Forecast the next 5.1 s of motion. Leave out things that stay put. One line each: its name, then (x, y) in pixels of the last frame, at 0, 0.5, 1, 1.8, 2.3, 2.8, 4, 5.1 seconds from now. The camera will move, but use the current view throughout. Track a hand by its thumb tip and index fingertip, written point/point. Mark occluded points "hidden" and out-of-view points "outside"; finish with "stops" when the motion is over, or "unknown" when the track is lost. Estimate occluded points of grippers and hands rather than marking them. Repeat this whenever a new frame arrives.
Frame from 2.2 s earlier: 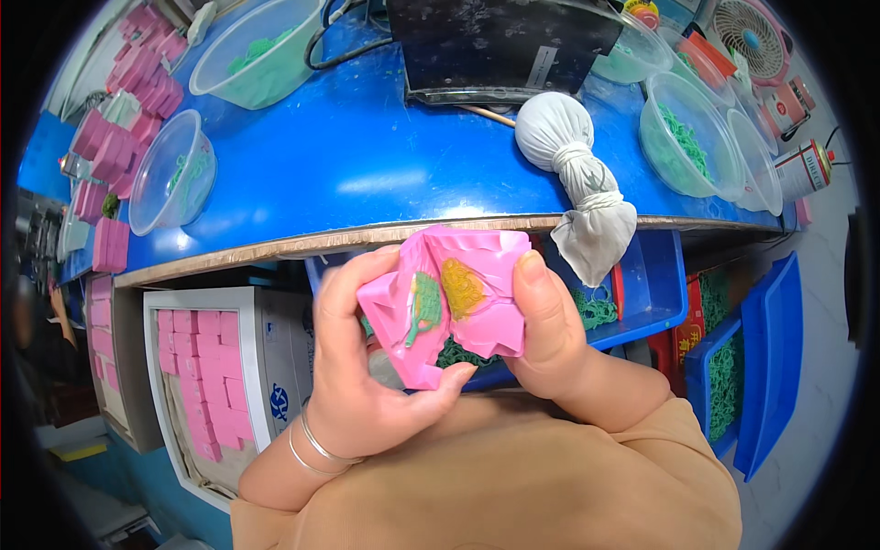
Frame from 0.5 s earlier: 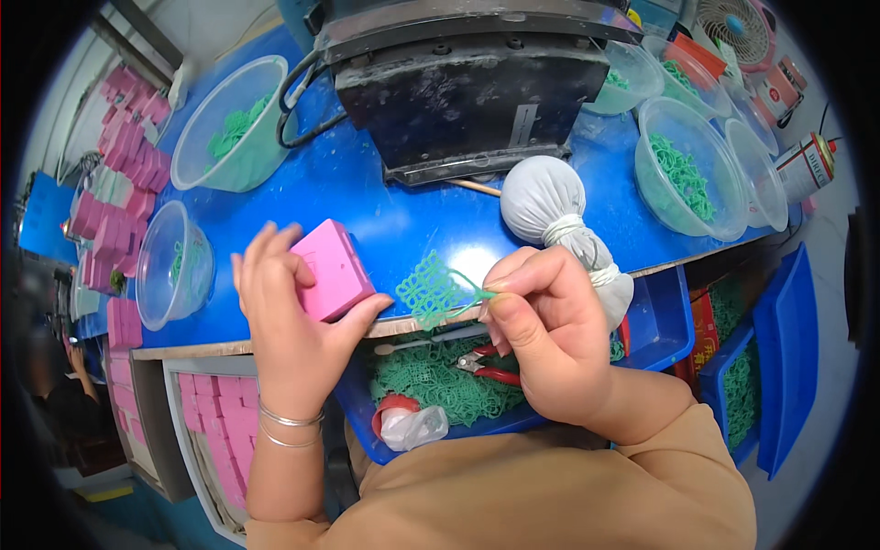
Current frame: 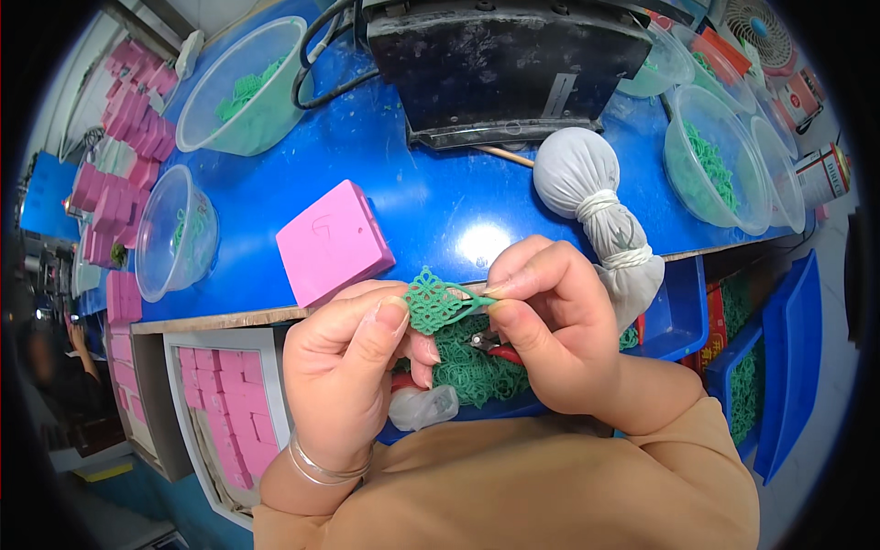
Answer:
square pink rubber mold marked 5: (334, 243) (334, 243) (334, 243) (355, 245) (296, 353) (310, 406) (472, 433) (364, 388)
white knotted cloth powder bag: (595, 206) (595, 206) (595, 206) (595, 206) (595, 206) (591, 330) (591, 220) (591, 220)
left hand: (388, 306)/(427, 308) (392, 316)/(427, 316) (394, 315)/(435, 320) (388, 292)/(308, 186) (170, 356)/(282, 262) (196, 442)/(304, 312) (452, 473)/(447, 397) (394, 461)/(380, 292)
right hand: (497, 315)/(500, 293) (490, 313)/(485, 294) (489, 311)/(486, 301) (494, 342)/(498, 306) (440, 428)/(414, 380) (558, 411)/(555, 380) (493, 452)/(546, 410) (699, 56)/(568, 65)

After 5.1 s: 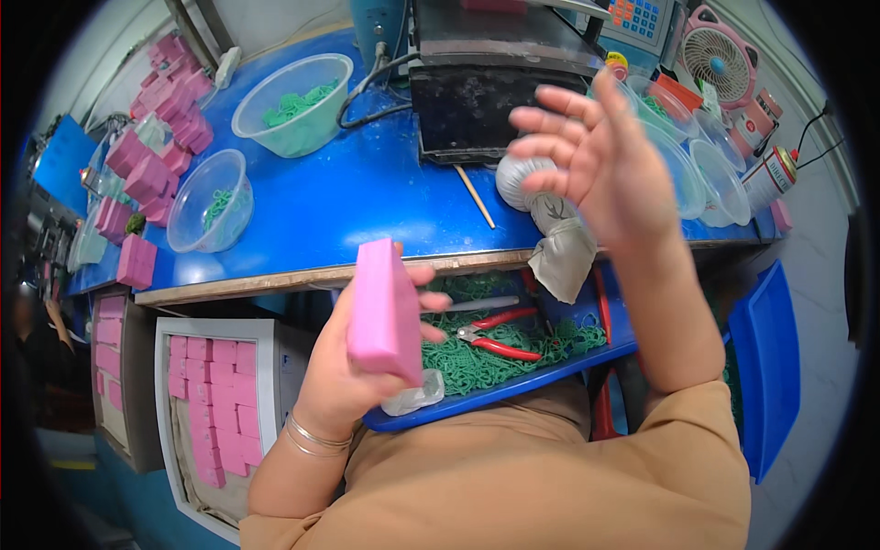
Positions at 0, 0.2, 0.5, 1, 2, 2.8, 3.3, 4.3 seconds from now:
square pink rubber mold marked 5: (384, 311) (384, 293) (298, 249) (402, 221) (444, 298) (537, 9) hidden hidden
square pink rubber mold: (492, 5) (492, 5) (546, 48) (474, 93) (354, 193) (354, 199) (348, 200) (334, 204)
clear plastic plate: (498, 33) (498, 33) (542, 131) (465, 324) (452, 329) (551, 58) (517, 53) (503, 48)
left hand: (403, 370)/(401, 247) (355, 338)/(413, 240) (319, 301)/(304, 199) (409, 275)/(390, 169) (458, 350)/(440, 303) (371, 227)/(318, 177) (364, 226)/(313, 176) (355, 225)/(288, 172)
right hand: (606, 85)/(535, 103) (600, 48)/(549, 70) (643, 204)/(561, 174) (528, 369)/(469, 326) (507, 409)/(468, 383) (640, 92)/(563, 73) (581, 56)/(545, 79) (554, 51)/(547, 87)

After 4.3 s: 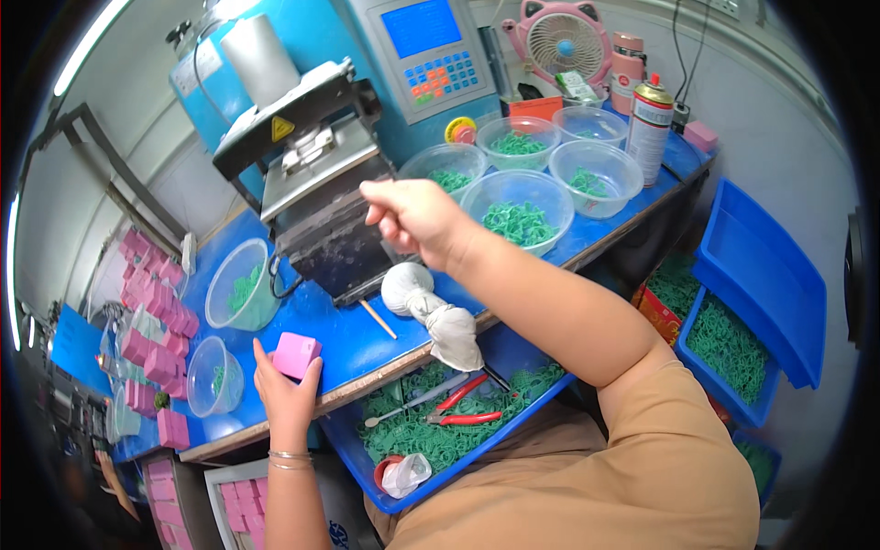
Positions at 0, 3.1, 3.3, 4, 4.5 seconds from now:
small oblong pink rubber mold: hidden hidden hidden (319, 463) (370, 457)
left hand: (316, 365)/(255, 342) (292, 525)/(278, 525) (284, 482)/(262, 484) (305, 456)/(314, 446) (319, 493)/(342, 429)
right hand: (366, 185)/(374, 217) (433, 183)/(440, 208) (405, 378)/(421, 366) (373, 483)/(359, 447) (374, 449)/(370, 466)

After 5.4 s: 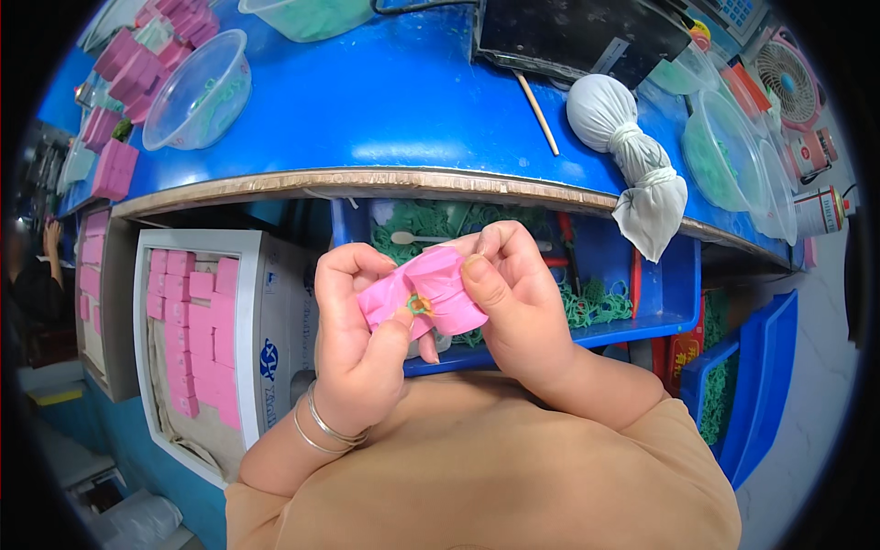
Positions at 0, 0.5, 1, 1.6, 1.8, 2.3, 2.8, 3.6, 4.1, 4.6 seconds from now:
small oblong pink rubber mold: (424, 294) (435, 278) (431, 299) (489, 145) stops
small green wax loop piece: (418, 305) (420, 287) (415, 311) (346, 318) (370, 326) (386, 333) (411, 358) (422, 376) (419, 365) (414, 369)
left hand: (402, 308)/(382, 255) (386, 306)/(381, 292) (386, 321)/(380, 317) (357, 332)/(364, 314) (380, 340)/(384, 326) (404, 345)/(398, 332) (427, 395)/(402, 315) (414, 387)/(408, 378) (410, 379)/(409, 365) (430, 397)/(434, 363)
right hand: (467, 264)/(474, 250) (491, 284)/(475, 288) (477, 308)/(460, 299) (433, 320)/(454, 314) (405, 361)/(420, 362) (446, 285)/(450, 342) (450, 366)/(448, 384) (466, 373)/(465, 407) (463, 383)/(459, 401) (441, 390)/(448, 392)

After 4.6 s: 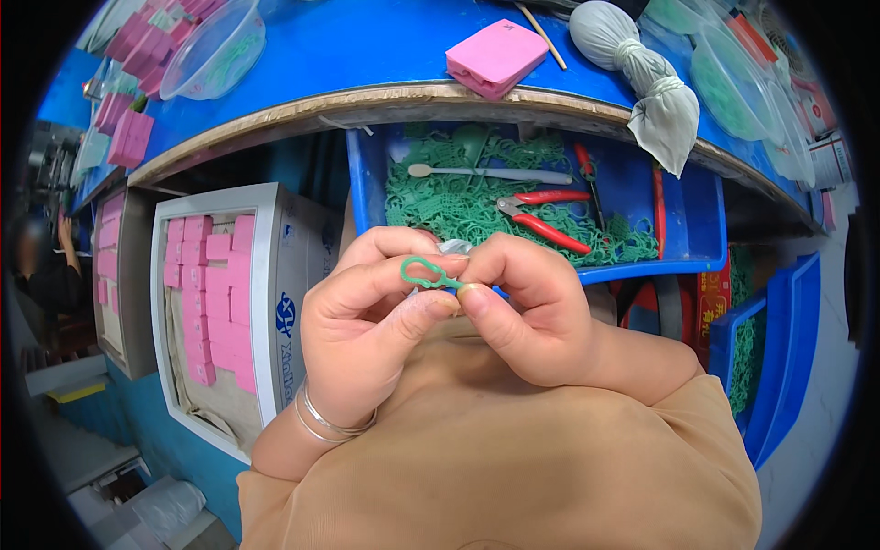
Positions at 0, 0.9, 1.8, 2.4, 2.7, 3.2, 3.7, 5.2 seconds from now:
small oblong pink rubber mold: (496, 58) (496, 58) (496, 58) (496, 58) (496, 58) (496, 58) (496, 58) (479, 192)
small green wax loop piece: (430, 275) (426, 285) (420, 274) (441, 284) (441, 286) (452, 293) (459, 285) hidden
left hand: (448, 308)/(452, 265) (446, 310)/(450, 270) (445, 305)/(439, 252) (430, 300)/(432, 267) (435, 300)/(431, 273) (437, 318)/(441, 286) (435, 305)/(443, 280) (464, 224)/(481, 155)
right hand: (460, 298)/(469, 304) (452, 304)/(457, 298) (452, 301)/(454, 303) (483, 298)/(483, 322) (475, 297)/(474, 317) (473, 281)/(459, 304) (491, 277)/(471, 274) (490, 242)/(505, 158)

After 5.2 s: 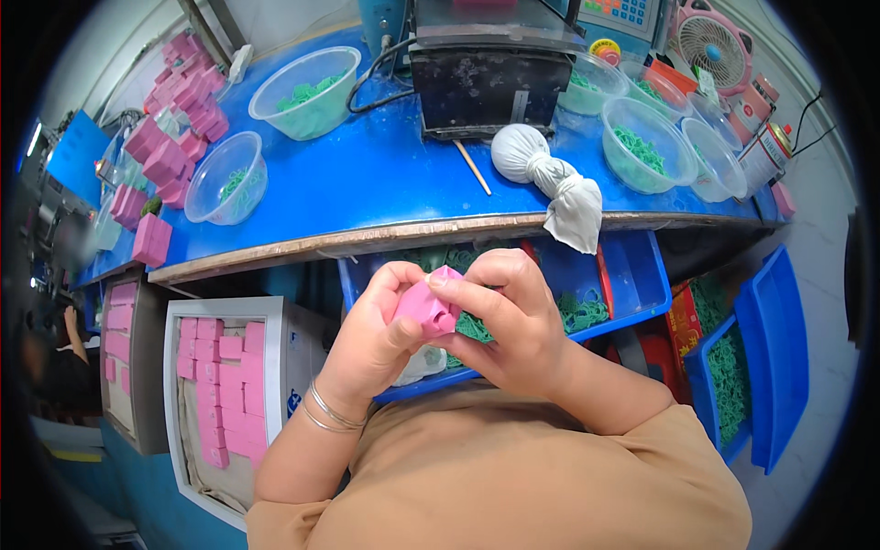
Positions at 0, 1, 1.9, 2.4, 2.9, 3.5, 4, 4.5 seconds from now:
square pink rubber mold marked 5: (484, 4) (484, 4) (484, 4) (484, 4) (484, 4) (484, 4) (498, 10) (464, 182)
small oblong pink rubber mold: (429, 305) (363, 323) (392, 346) (411, 357) (423, 307) (406, 244) (376, 245) (321, 184)
white knotted cloth powder bag: (547, 175) (547, 175) (441, 305) (540, 195) stops
clear plastic plate: (492, 22) (492, 22) (492, 22) (492, 22) (492, 22) (492, 22) (513, 62) (492, 255)
left hand: (412, 331)/(432, 276) (292, 266)/(360, 313) (355, 276)/(417, 301) (340, 281)/(429, 316) (383, 307)/(411, 273) (392, 239)/(382, 218) (382, 275)/(364, 187) (363, 225)/(313, 155)
right hand: (442, 337)/(437, 284) (468, 316)/(461, 283) (488, 318)/(479, 282) (441, 333)/(434, 298) (447, 317)/(439, 281) (493, 143)/(479, 147) (565, 115)/(519, 137) (563, 293)/(501, 259)

